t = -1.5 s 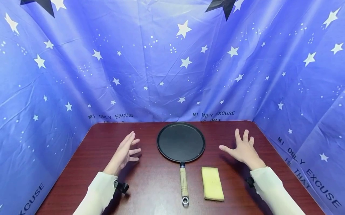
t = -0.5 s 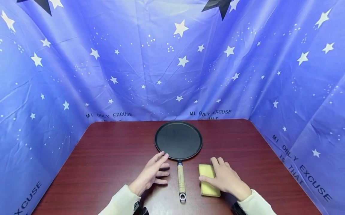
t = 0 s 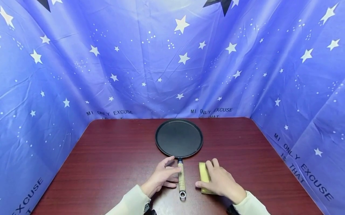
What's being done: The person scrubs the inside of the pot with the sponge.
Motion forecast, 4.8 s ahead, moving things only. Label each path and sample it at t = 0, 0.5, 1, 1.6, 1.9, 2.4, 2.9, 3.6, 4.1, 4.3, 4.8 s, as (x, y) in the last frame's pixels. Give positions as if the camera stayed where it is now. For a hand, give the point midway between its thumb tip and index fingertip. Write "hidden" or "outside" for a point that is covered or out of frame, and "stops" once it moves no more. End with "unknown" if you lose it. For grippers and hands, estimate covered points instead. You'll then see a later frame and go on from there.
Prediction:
yellow and green sponge: (208, 177) (205, 174) (199, 144) (196, 145) (195, 147) (191, 152) (181, 154) (165, 151) (158, 142) (158, 139) (157, 132)
left hand: (180, 164) (187, 174) (185, 172) (185, 172) (185, 172) (185, 172) (184, 172) (185, 173) stops
right hand: (203, 177) (203, 174) (201, 147) (199, 148) (199, 149) (195, 154) (184, 156) (165, 150) (157, 141) (156, 137) (158, 131)

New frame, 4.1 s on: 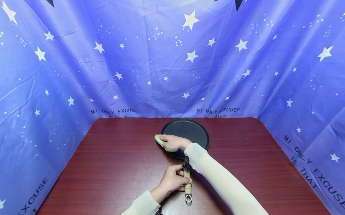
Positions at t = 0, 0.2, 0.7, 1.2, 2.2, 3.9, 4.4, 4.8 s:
yellow and green sponge: (163, 142) (163, 139) (162, 131) (168, 126) (180, 122) hidden (207, 143) (206, 147)
right hand: (162, 141) (162, 138) (164, 131) (170, 129) (182, 127) unknown

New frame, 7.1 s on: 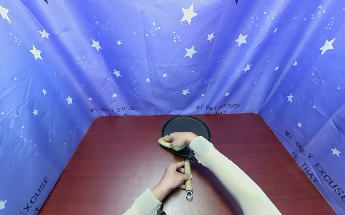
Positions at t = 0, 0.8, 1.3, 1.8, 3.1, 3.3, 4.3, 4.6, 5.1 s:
yellow and green sponge: (169, 144) (166, 131) (170, 124) (174, 121) (199, 120) (202, 121) (207, 138) (206, 141) (203, 147)
right hand: (168, 144) (165, 132) (171, 127) (177, 125) (200, 127) (203, 129) (211, 141) (211, 143) (206, 150)

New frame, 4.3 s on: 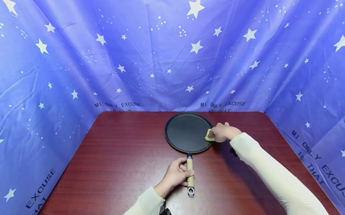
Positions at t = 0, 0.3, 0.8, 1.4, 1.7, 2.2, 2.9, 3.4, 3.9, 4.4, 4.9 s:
yellow and green sponge: (211, 136) (210, 139) (206, 145) (196, 150) (187, 149) (176, 146) (168, 132) (169, 122) (175, 117) (185, 114) (195, 113)
right hand: (215, 139) (214, 142) (210, 148) (196, 152) (187, 151) (177, 149) (167, 133) (170, 123) (177, 121) (186, 119) (195, 119)

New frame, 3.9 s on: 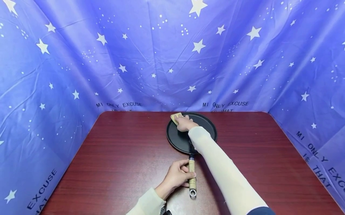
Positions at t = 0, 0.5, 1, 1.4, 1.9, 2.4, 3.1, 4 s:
yellow and green sponge: (177, 118) (187, 114) (197, 114) (204, 115) (214, 119) (219, 124) (216, 136) (210, 148)
right hand: (179, 121) (188, 119) (197, 119) (203, 120) (211, 124) (220, 129) (220, 133) (211, 150)

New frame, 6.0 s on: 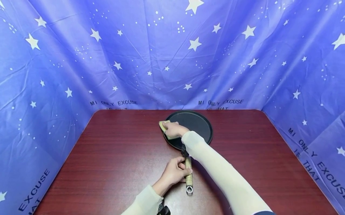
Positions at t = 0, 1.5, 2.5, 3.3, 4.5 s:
yellow and green sponge: (167, 128) (193, 111) (212, 117) (210, 134) (196, 148)
right hand: (166, 127) (190, 116) (210, 123) (213, 138) (194, 150)

